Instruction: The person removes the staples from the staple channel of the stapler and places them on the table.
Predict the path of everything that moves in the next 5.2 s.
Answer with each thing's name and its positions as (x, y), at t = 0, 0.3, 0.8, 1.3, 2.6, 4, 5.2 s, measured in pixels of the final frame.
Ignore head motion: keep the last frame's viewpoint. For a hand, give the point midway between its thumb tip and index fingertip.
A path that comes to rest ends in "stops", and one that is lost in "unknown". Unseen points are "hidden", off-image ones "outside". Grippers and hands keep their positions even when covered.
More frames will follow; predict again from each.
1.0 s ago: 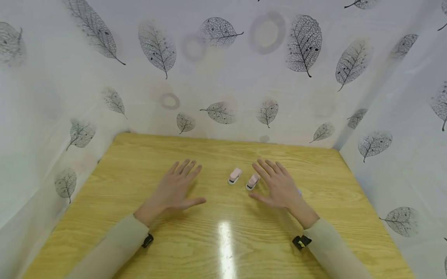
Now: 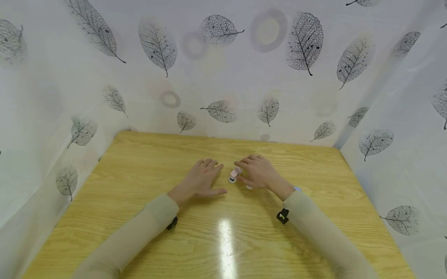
small pink stapler: (235, 175) (234, 175) (231, 175) (218, 179) (191, 185) stops
left hand: (225, 178) (224, 178) (219, 182) (210, 184) (186, 192) stops
right hand: (236, 171) (236, 172) (233, 175) (220, 178) (191, 185) (191, 182) (199, 172)

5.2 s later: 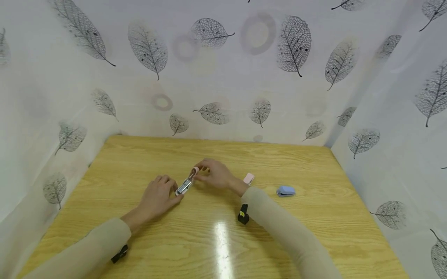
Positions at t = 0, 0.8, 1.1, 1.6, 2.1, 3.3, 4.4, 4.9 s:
silver strip of staples: hidden hidden hidden hidden hidden (180, 190) (183, 209) (178, 217)
right hand: (193, 175) (198, 170) (201, 172) (192, 180) (184, 187) (181, 189) (183, 208) (177, 216)

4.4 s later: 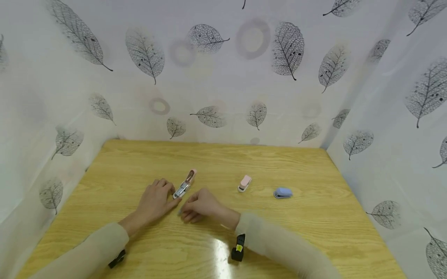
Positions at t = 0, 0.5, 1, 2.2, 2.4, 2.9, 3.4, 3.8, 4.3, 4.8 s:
small pink stapler: (244, 184) (244, 184) (244, 184) (243, 185) (244, 184) (244, 184) (241, 184) (232, 189) (222, 193) (220, 195)
silver strip of staples: (180, 212) (175, 220) (176, 220) (176, 220) (176, 220) (176, 220) (176, 220) hidden hidden hidden
left hand: (176, 197) (176, 197) (176, 197) (176, 198) (176, 197) (176, 197) (182, 195) (204, 199) (215, 204) (214, 203)
right hand: (181, 211) (175, 219) (187, 215) (241, 188) (245, 183) (246, 183) (243, 184) (234, 188) (226, 192) (224, 194)

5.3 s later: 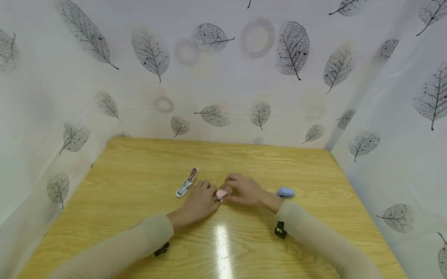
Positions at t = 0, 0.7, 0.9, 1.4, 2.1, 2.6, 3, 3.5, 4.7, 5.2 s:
right hand: (222, 195) (221, 195) (220, 195) (222, 193) (229, 185) (233, 183) (233, 183) (236, 175) (223, 193) (222, 194)

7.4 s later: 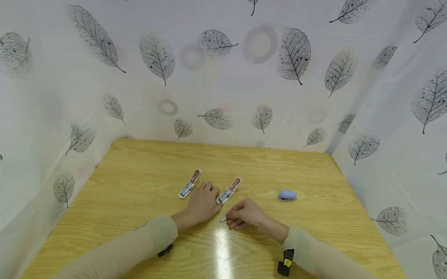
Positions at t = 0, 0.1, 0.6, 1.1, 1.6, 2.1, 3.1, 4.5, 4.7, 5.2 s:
small blue stapler: (287, 196) (287, 196) (287, 196) (287, 196) (287, 195) (284, 196) (266, 203) stops
left hand: (219, 203) (218, 203) (219, 203) (219, 203) (219, 203) (221, 201) (253, 214) (258, 207) stops
right hand: (226, 217) (227, 215) (252, 202) (278, 193) (288, 196) (285, 197) (267, 203) (263, 205) (263, 205) (270, 198)

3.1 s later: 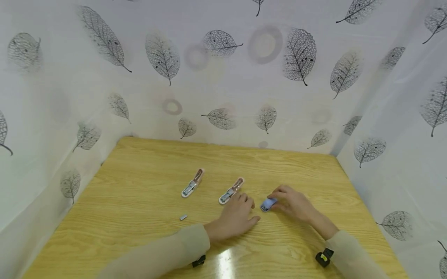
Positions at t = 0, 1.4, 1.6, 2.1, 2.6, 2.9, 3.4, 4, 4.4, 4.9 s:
right hand: (270, 204) (266, 205) (266, 206) (273, 199) (278, 193) (277, 193) (278, 190) (279, 189) (273, 196) (268, 204)

